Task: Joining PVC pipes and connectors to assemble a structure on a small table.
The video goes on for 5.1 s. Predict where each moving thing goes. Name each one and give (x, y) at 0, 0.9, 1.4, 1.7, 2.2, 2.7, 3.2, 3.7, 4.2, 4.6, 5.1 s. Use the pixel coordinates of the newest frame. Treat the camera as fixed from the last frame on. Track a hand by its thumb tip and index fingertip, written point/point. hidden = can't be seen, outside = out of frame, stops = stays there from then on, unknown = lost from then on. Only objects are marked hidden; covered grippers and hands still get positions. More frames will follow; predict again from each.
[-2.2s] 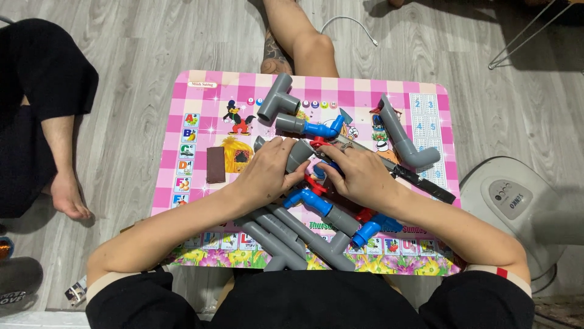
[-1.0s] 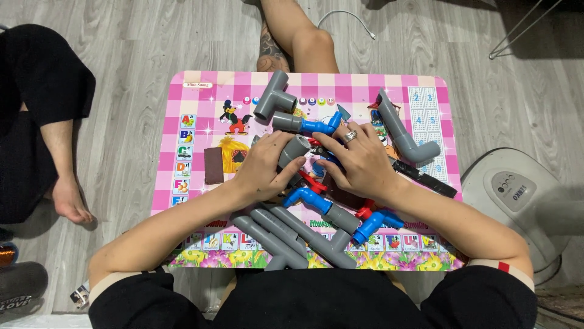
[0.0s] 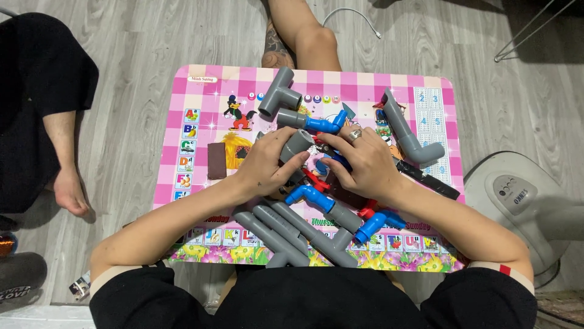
gray PVC pipe assembly with a rough-edged socket: (292, 149) (295, 151) (295, 146) (291, 147) (293, 148) (290, 148) (290, 152) (291, 152) (294, 154) (288, 165) (291, 159)
blue-handled cutting pliers: (332, 154) (332, 157) (334, 158) (336, 160) (332, 156) (328, 156) (324, 156) (322, 157) (324, 156) (324, 166) (326, 164)
left hand: (307, 154)/(303, 140) (310, 157)/(304, 138) (306, 146)/(297, 122) (308, 154)/(301, 127) (307, 151)/(302, 132) (305, 152)/(299, 131) (311, 161)/(297, 136) (307, 157)/(297, 137) (310, 159)/(300, 142) (303, 177)/(295, 175) (304, 164)/(297, 165)
right hand: (321, 157)/(320, 136) (323, 161)/(323, 143) (322, 157)/(321, 149) (323, 161)/(322, 144) (324, 159)/(318, 140) (320, 159)/(314, 139) (315, 158)/(310, 137) (315, 156)/(312, 138) (322, 160)/(320, 145) (310, 174)/(326, 154) (316, 164)/(324, 158)

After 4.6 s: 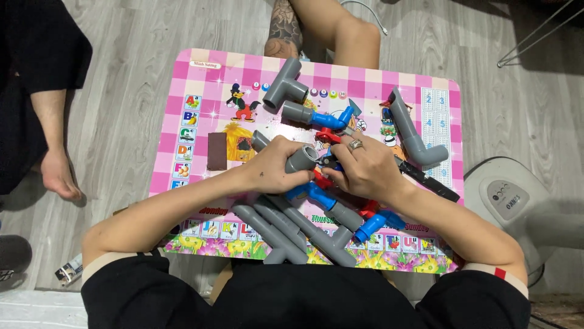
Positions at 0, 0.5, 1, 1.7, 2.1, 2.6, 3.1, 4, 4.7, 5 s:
gray PVC pipe assembly with a rough-edged socket: (297, 161) (300, 155) (297, 149) (300, 154) (302, 158) (295, 169) (295, 172) (290, 175) (295, 176) (295, 176)
blue-handled cutting pliers: (333, 164) (334, 161) (361, 147) (336, 160) (336, 160) (337, 158) (340, 162) (356, 162) stops
left hand: (312, 174)/(303, 171) (313, 161)/(306, 161) (309, 148)/(303, 130) (316, 152)/(323, 150) (319, 158)/(323, 155) (316, 149)/(319, 149) (316, 146)/(319, 145) (322, 166)/(318, 162) (322, 159)/(318, 154) (320, 159)/(317, 157)
right hand: (320, 172)/(336, 151) (325, 161)/(332, 155) (363, 144)/(362, 175) (328, 163)/(336, 152) (329, 162)/(335, 149) (330, 161)/(338, 148) (324, 172)/(333, 141) (332, 167)/(330, 154) (371, 126)/(360, 124) (404, 99)/(391, 94)

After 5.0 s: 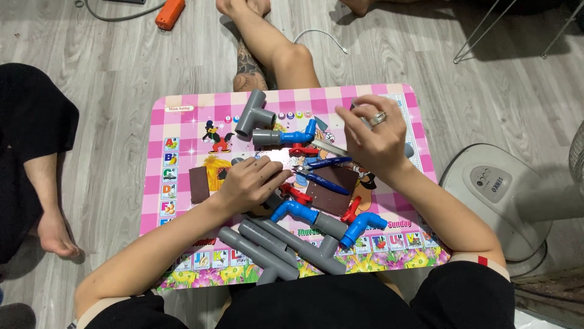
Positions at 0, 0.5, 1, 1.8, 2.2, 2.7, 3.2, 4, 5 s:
gray PVC pipe assembly with a rough-edged socket: (267, 195) (267, 195) (267, 191) (261, 172) (258, 172) (259, 174) (257, 172) (263, 165) (267, 168)
blue-handled cutting pliers: (321, 172) (321, 172) (321, 172) (311, 178) (316, 177) (319, 165) (320, 162) (301, 163) (306, 163)
left hand: (287, 175)/(286, 173) (286, 170)/(283, 170) (279, 167)/(283, 164) (281, 169)/(277, 168) (279, 170)/(278, 169) (278, 167)/(277, 165) (277, 167)/(272, 162) (280, 164)/(270, 154) (283, 168)/(271, 155)
right hand: (348, 109)/(335, 107) (357, 99)/(349, 100) (315, 148)/(314, 149) (315, 187)/(315, 177) (319, 188)/(316, 170) (319, 169)/(312, 159) (317, 165)/(316, 158) (302, 169)/(295, 156) (302, 169)/(287, 156)

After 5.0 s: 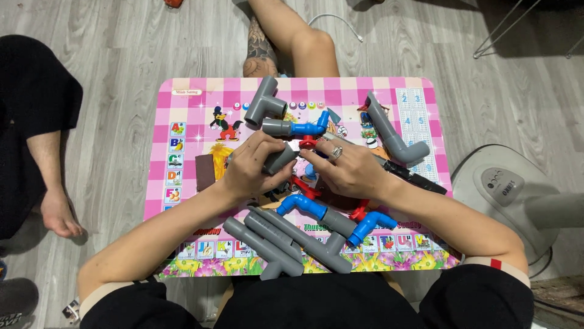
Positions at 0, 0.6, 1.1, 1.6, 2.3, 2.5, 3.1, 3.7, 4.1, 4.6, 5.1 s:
gray PVC pipe assembly with a rough-edged socket: (277, 160) (275, 162) (274, 159) (276, 155) (268, 151) (269, 148) (275, 153) (273, 157) (281, 155) stops
left hand: (294, 161)/(283, 147) (294, 162)/(279, 150) (291, 159)/(275, 150) (290, 158)/(284, 138) (282, 152)/(277, 138) (281, 151)/(277, 130) (282, 150)/(288, 130) (283, 148)/(297, 138) (289, 153)/(294, 135) (285, 151)/(287, 134) (287, 145)/(291, 130)
right hand: (314, 163)/(300, 149) (312, 164)/(302, 134) (321, 165)/(306, 141) (319, 164)/(314, 131) (310, 162)/(303, 131) (304, 160)/(299, 137) (304, 162)/(294, 142) (303, 167)/(303, 142) (307, 168)/(311, 145) (308, 163)/(315, 143) (306, 162)/(305, 136)

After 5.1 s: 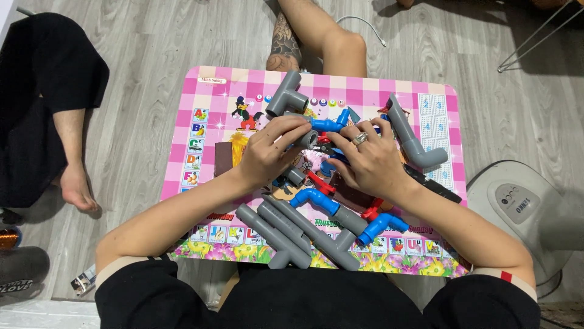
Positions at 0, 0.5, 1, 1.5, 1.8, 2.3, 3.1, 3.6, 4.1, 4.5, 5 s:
gray PVC pipe assembly with a rough-edged socket: (302, 143) (302, 144) (300, 152) (298, 160) (297, 154) (297, 163) (299, 164) (297, 163) (297, 159) (294, 152) (295, 159)
blue-handled cutting pliers: (336, 154) (333, 154) (330, 161) (327, 168) (327, 163) (334, 164) (329, 170) (332, 165) (323, 168) (326, 165) (330, 164)
left hand: (309, 137)/(316, 121) (310, 139)/(316, 127) (308, 156)/(310, 137) (299, 162)/(303, 144) (298, 154)/(295, 140) (301, 160)/(304, 150) (302, 158)/(307, 144) (302, 161)/(308, 147) (299, 155)/(297, 144) (295, 144)/(297, 131) (304, 159)/(303, 145)
right hand: (326, 156)/(328, 129) (324, 157)/(326, 132) (325, 164)/(330, 141) (322, 171)/(320, 145) (322, 169)/(326, 144) (322, 171)/(322, 147) (319, 175)/(318, 148) (318, 173)/(314, 145) (317, 173)/(315, 146) (318, 171)/(320, 149) (315, 171)/(315, 145)

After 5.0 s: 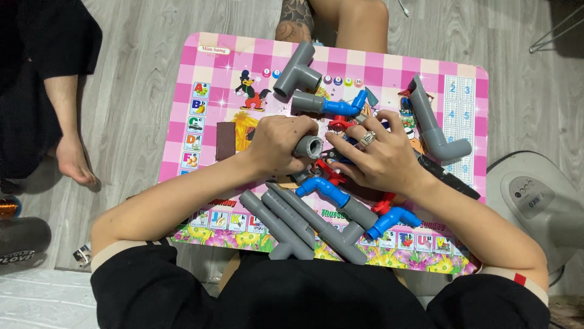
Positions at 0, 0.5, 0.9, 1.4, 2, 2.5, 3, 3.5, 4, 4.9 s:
gray PVC pipe assembly with a rough-edged socket: (305, 147) (304, 145) (309, 155) (313, 144) (316, 142) (317, 139) stops
blue-handled cutting pliers: (343, 155) (346, 148) (353, 151) (351, 139) (356, 134) (355, 133) (363, 133) stops
left hand: (315, 148)/(315, 132) (319, 150)/(312, 133) (322, 166)/(314, 134) (326, 155)/(317, 130) (328, 154)/(321, 129) (327, 148)/(325, 123) (326, 142)/(327, 116) (323, 141)/(328, 117) (327, 143)/(329, 116) (328, 146)/(331, 120)
right hand: (326, 162)/(328, 134) (345, 152)/(336, 136) (345, 153)/(339, 131) (345, 144)/(334, 120) (347, 136)/(338, 116) (351, 135)/(345, 114) (351, 132)/(348, 109) (349, 138)/(341, 115) (350, 138)/(347, 112) (346, 134)/(346, 108)

